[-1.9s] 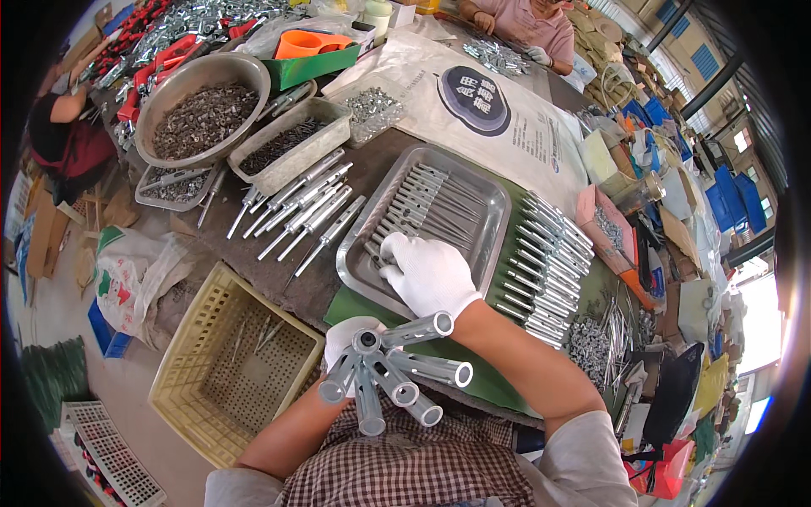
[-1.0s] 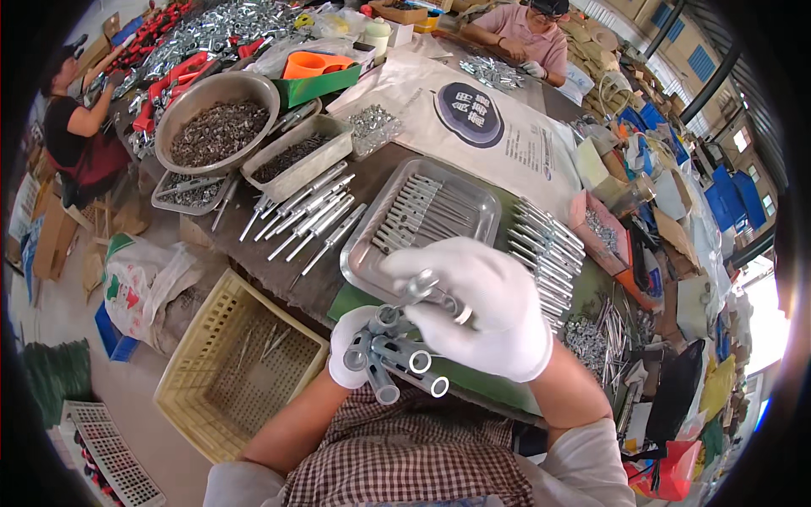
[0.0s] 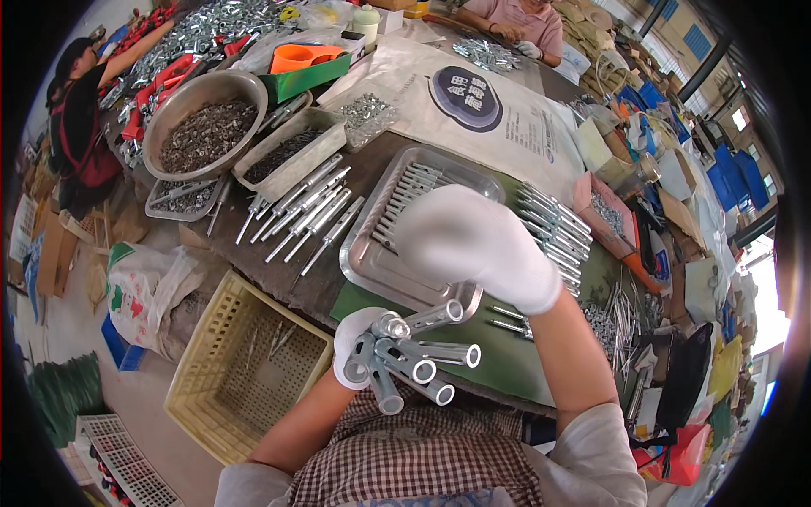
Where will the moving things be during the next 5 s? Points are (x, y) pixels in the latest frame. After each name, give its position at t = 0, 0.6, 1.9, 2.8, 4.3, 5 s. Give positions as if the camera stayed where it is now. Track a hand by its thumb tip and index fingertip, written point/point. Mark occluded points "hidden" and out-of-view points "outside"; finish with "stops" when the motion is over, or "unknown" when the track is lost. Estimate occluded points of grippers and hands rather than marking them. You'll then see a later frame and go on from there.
first bunch of silver metal tubes: (400, 354) (364, 320) (353, 334) (362, 314) (379, 327) (391, 325)
metal plunger pin: hidden (396, 240) (448, 320) hidden hidden hidden
metal plunger pin: hidden hidden (416, 235) (416, 235) (416, 235) (504, 173)
left hand: (383, 326)/(392, 324) (381, 309)/(369, 303) (331, 308)/(351, 308) (369, 305)/(360, 298) (385, 321)/(374, 305) (401, 338)/(374, 295)
right hand: (418, 259)/(406, 238) (414, 246)/(422, 248) (471, 315)/(455, 272) (450, 217)/(446, 191) (437, 228)/(434, 224) (501, 178)/(503, 149)

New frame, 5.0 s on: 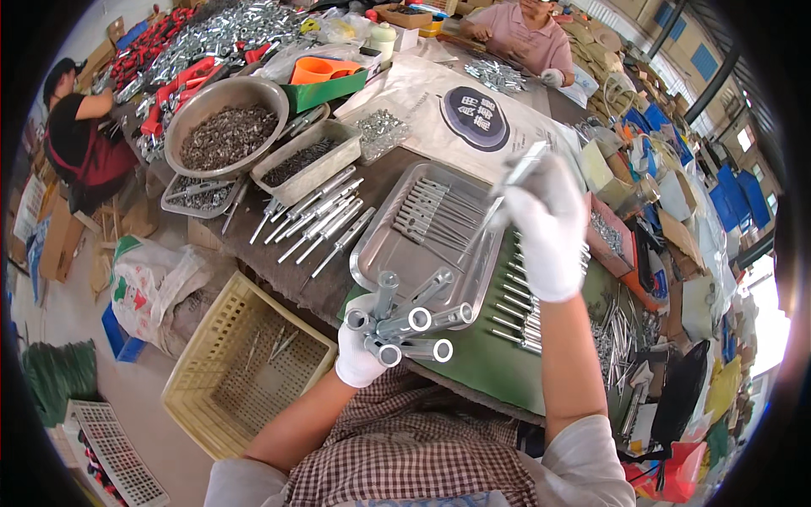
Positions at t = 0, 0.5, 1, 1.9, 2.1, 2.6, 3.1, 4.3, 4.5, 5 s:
first bunch of silver metal tubes: (395, 330) (394, 332) (396, 332) (407, 327) (402, 323) (396, 306) (382, 310) (401, 319) (406, 320) (395, 331)
metal plunger pin: (507, 188) (406, 296) (385, 295) hidden hidden hidden hidden hidden hidden hidden
metal plunger pin: (421, 241) (421, 241) (421, 241) (414, 241) (415, 242) (534, 267) (419, 319) hidden hidden hidden
metal plunger pin: (423, 234) (423, 234) (423, 234) (423, 234) (423, 234) (423, 234) (423, 234) (436, 336) (428, 336) hidden
left hand: (404, 343)/(381, 301) (419, 330)/(395, 296) (421, 332)/(396, 297) (384, 331)/(389, 298) (401, 332)/(382, 298) (411, 321)/(384, 291) (416, 317)/(384, 284) (425, 324)/(392, 288) (425, 324)/(395, 294) (395, 346)/(384, 300)
right hand: (504, 193)/(508, 167) (404, 313)/(397, 282) (398, 312)/(383, 283) (421, 245)/(427, 243) (416, 243)/(420, 233) (516, 291)/(514, 207) (421, 325)/(404, 293) (426, 337)/(409, 319) (429, 343)/(414, 302) (420, 235)/(426, 232)

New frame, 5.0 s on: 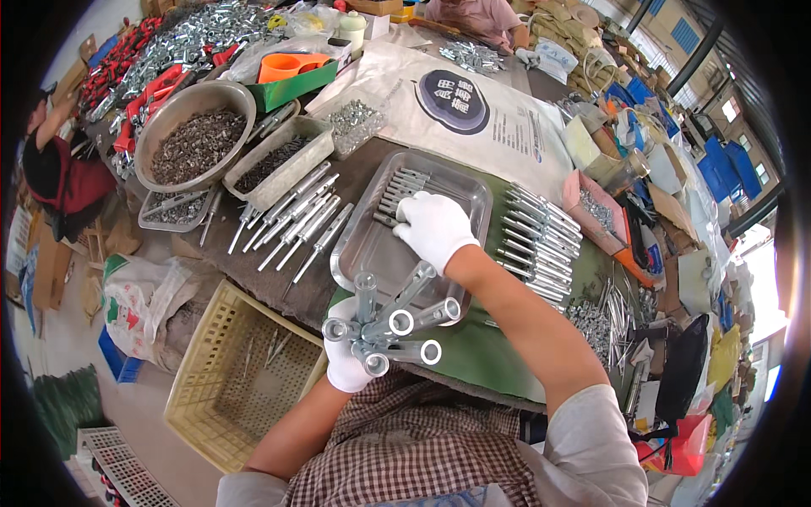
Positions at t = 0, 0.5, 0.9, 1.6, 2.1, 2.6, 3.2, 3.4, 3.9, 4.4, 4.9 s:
first bunch of silver metal tubes: (383, 331) (370, 310) (370, 308) (358, 300) (550, 365) (589, 366) (564, 265) (552, 260) (547, 256) (538, 255) (538, 255)
metal plunger pin: (398, 226) (484, 182) (465, 291) hidden hidden hidden hidden hidden hidden hidden hidden
left hand: (384, 347)/(369, 298) (388, 318)/(357, 295) (397, 319)/(369, 291) (388, 316)/(348, 283) (515, 381)/(516, 345) (573, 386)/(586, 346) (550, 271)/(567, 249) (534, 260)/(556, 243) (550, 275)/(568, 233) (527, 353)/(548, 320) (529, 353)/(557, 328)
right hand: (401, 227)/(407, 223) (483, 190)/(475, 161) (451, 317)/(459, 280) (429, 347)/(434, 274) (527, 373)/(619, 325) (560, 372)/(631, 322) (587, 255)/(578, 236) (576, 252)/(569, 238) (565, 248)/(564, 233) (570, 234)/(572, 220) (595, 232)/(589, 220)

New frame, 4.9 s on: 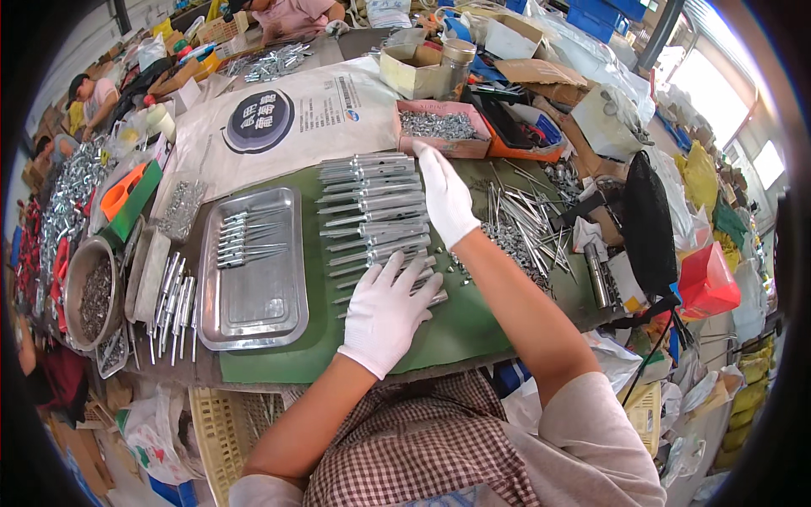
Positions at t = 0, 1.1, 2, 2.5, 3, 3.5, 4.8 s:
second bunch of silver metal tubes: hidden hidden hidden hidden (561, 445) (609, 447) (402, 422)
left hand: (425, 315)/(437, 276) (412, 346)/(427, 330) (390, 353)/(399, 322) (401, 358)/(405, 328) (428, 366)/(432, 341) (450, 387)/(466, 369) (408, 430)/(398, 393)
right hand: (422, 155)/(419, 145) (617, 385)/(619, 374) (529, 460)/(561, 459) (540, 456)/(543, 464) (552, 446)/(560, 450) (620, 439)/(617, 439) (390, 417)/(389, 404)

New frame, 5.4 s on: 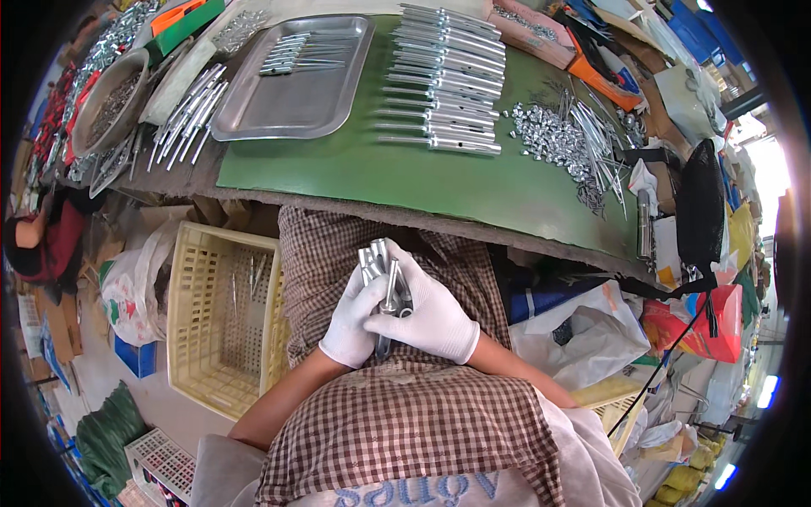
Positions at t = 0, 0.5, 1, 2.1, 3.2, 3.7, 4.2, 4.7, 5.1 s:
second bunch of silver metal tubes: (384, 286) (362, 294) (301, 283) (205, 216) (319, 276) (313, 320) (320, 334) (276, 291) (361, 297)
left hand: (388, 283)/(397, 261) (355, 264)/(365, 269) (279, 238)/(288, 252) (162, 183)/(172, 198) (344, 299)/(320, 270) (312, 314)/(293, 305) (330, 367)/(325, 344) (296, 316)/(285, 297) (352, 304)/(337, 284)
right hand: (371, 319)/(386, 246) (395, 292)/(406, 278) (393, 289)/(406, 248) (266, 268)/(266, 262) (341, 277)/(338, 249) (370, 339)/(361, 305) (396, 349)/(377, 341) (444, 298)/(437, 279) (394, 319)/(396, 294)

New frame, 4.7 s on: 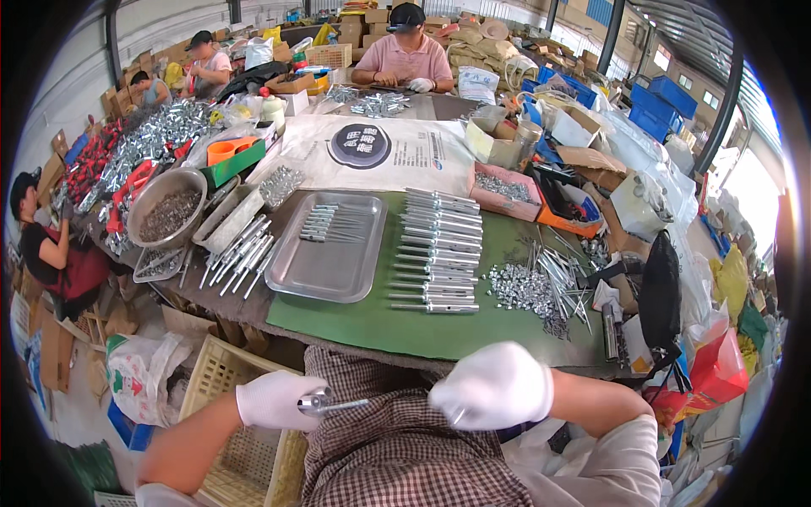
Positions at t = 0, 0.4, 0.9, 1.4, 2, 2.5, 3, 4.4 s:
second bunch of silver metal tubes: (314, 403) (378, 414) (335, 380) (373, 408) (382, 412) (376, 424) (362, 409) (350, 327)
left hand: (328, 423)/(321, 409) (371, 418)/(361, 403) (313, 363)/(324, 354) (359, 386)/(375, 378) (366, 393)/(386, 380) (382, 409)/(385, 388) (372, 405)/(371, 376) (350, 329)/(335, 313)
right hand: (437, 407)/(432, 394) (403, 428)/(405, 413) (381, 409)/(385, 404) (363, 362)/(367, 352) (350, 350)/(341, 353) (345, 390)/(326, 380) (375, 406)/(357, 378) (330, 241)/(335, 238)

